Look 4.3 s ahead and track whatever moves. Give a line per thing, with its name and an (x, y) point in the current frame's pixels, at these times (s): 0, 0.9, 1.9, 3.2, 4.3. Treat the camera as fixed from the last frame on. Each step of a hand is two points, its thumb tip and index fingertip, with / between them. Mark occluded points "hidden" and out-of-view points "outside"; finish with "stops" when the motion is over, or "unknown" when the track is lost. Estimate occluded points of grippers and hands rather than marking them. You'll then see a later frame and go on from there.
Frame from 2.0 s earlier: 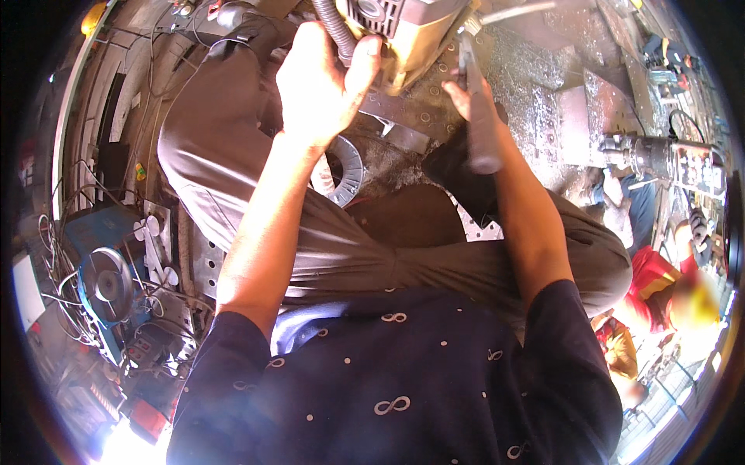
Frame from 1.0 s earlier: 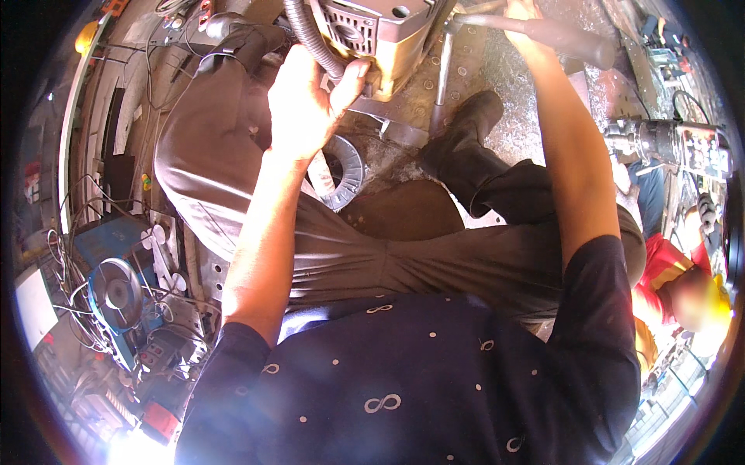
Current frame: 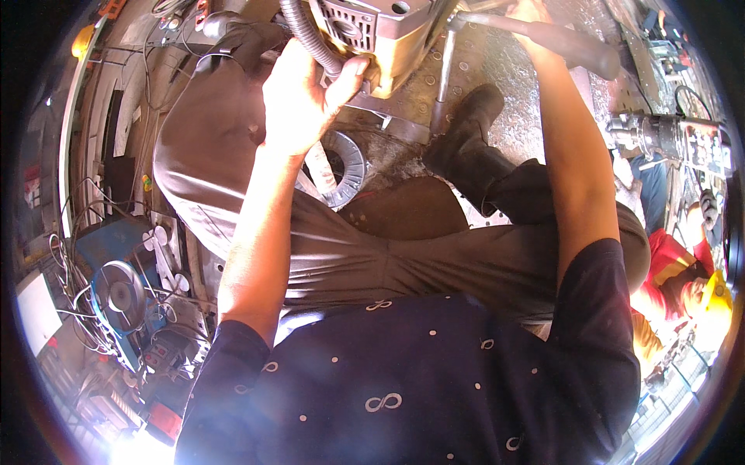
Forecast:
yellow magnetic drill press: (389, 37) (388, 36) (384, 34) (391, 15) (376, 9)
left hand: (362, 65)/(331, 43) (359, 63)/(332, 41) (359, 63)/(330, 45) (348, 94)/(330, 54) (333, 93)/(323, 65)
right hand: (494, 6)/outside outside outside (453, 151)/(451, 112) (471, 170)/(476, 144)

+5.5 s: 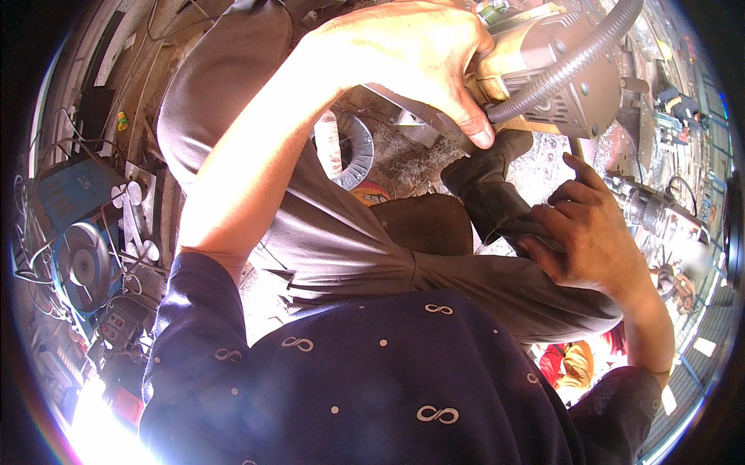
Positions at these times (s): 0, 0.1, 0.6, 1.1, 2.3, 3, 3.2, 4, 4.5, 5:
yellow magnetic drill press: (541, 72) (542, 71) (539, 69) (539, 70) (492, 57) (500, 47) (494, 53) (485, 21) (514, 38) (499, 42)
left hand: (484, 144)/(462, 85) (487, 143)/(459, 85) (487, 142)/(456, 83) (490, 142)/(460, 84) (507, 125)/(497, 72) (534, 113)/(518, 56) (537, 114)/(502, 35) outside outside (506, 32)/outside
right hand: (533, 240)/(550, 224) (532, 240)/(549, 224) (529, 239)/(545, 223) (525, 238)/(543, 223) (580, 56)/(579, 49) (531, 75)/(508, 72) (513, 85)/(512, 86) (581, 88)/(582, 89) (592, 84)/(626, 105) (572, 88)/(576, 85)

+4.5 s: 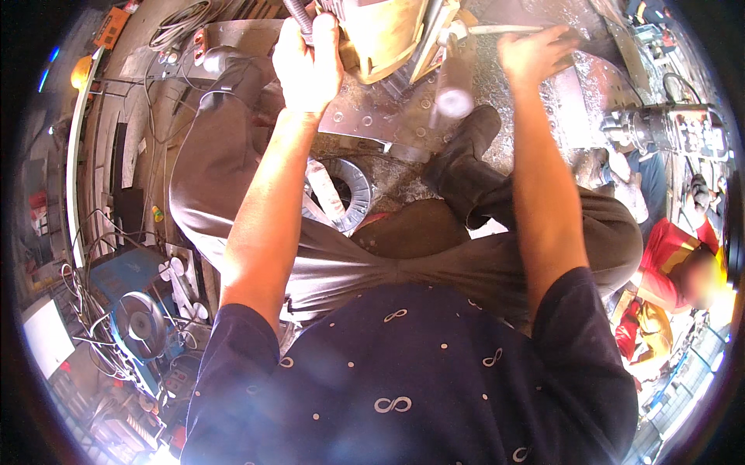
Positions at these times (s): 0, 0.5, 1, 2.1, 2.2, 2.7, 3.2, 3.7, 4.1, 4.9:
left hand: (325, 18)/(321, 6) (353, 41)/(333, 24) (358, 43)/(339, 24) (357, 39)/(339, 19) (348, 43)/(329, 23) (349, 42)/(334, 21) stops
right hand: (508, 27)/(555, 25) (510, 44)/(513, 39) (526, 40)/(530, 25) (511, 22)/(560, 32) (492, 19)/(527, 35) (514, 18)/(480, 17) (468, 44)/(504, 18) (515, 14)/(477, 17) (496, 25)/(511, 28) (510, 20)/(502, 32)

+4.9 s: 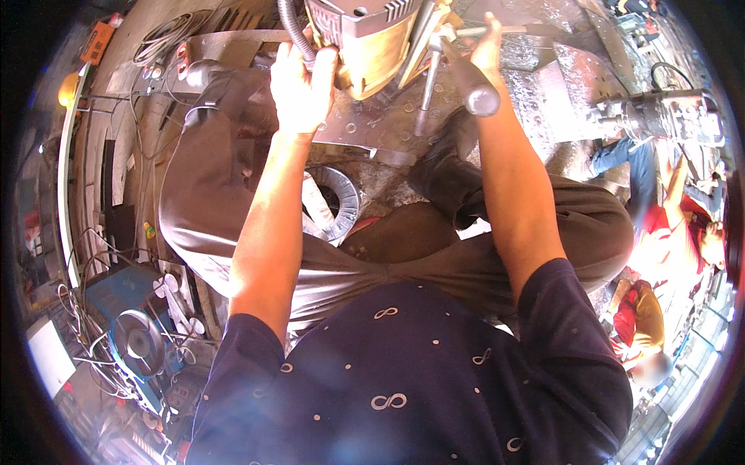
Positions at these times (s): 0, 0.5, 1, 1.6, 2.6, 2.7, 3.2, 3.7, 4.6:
yellow magnetic drill press: (377, 45) (379, 32) (388, 25) (382, 24) stops
left hand: (326, 51)/(308, 34) (303, 59)/(293, 43) (318, 62)/(298, 43) (318, 65)/(299, 47) (322, 65)/(300, 45) stops
right hand: (484, 16)/(478, 30) (481, 14)/(473, 17) (370, 186)/(383, 156) (369, 187)/(378, 167) (365, 193)/(376, 171) (365, 194)/(374, 174) (364, 188)/(374, 171) stops

